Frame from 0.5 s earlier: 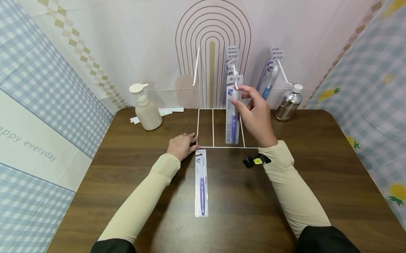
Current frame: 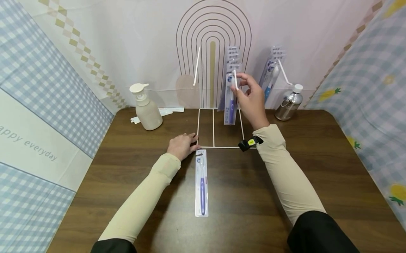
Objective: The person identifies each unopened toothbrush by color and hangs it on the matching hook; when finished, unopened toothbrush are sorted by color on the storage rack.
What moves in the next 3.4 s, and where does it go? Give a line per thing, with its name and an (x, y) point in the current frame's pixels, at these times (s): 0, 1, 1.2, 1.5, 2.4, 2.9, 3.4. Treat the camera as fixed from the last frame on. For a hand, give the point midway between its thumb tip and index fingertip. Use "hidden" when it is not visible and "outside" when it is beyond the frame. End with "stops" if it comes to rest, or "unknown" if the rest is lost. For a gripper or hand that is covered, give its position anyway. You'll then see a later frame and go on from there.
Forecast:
packaged purple toothbrush: (202, 183) (202, 183) (202, 183) (201, 182) (227, 153) (239, 120) hidden
right hand: (234, 81) (207, 141) (203, 154) (201, 161) (223, 136) (241, 105) unknown

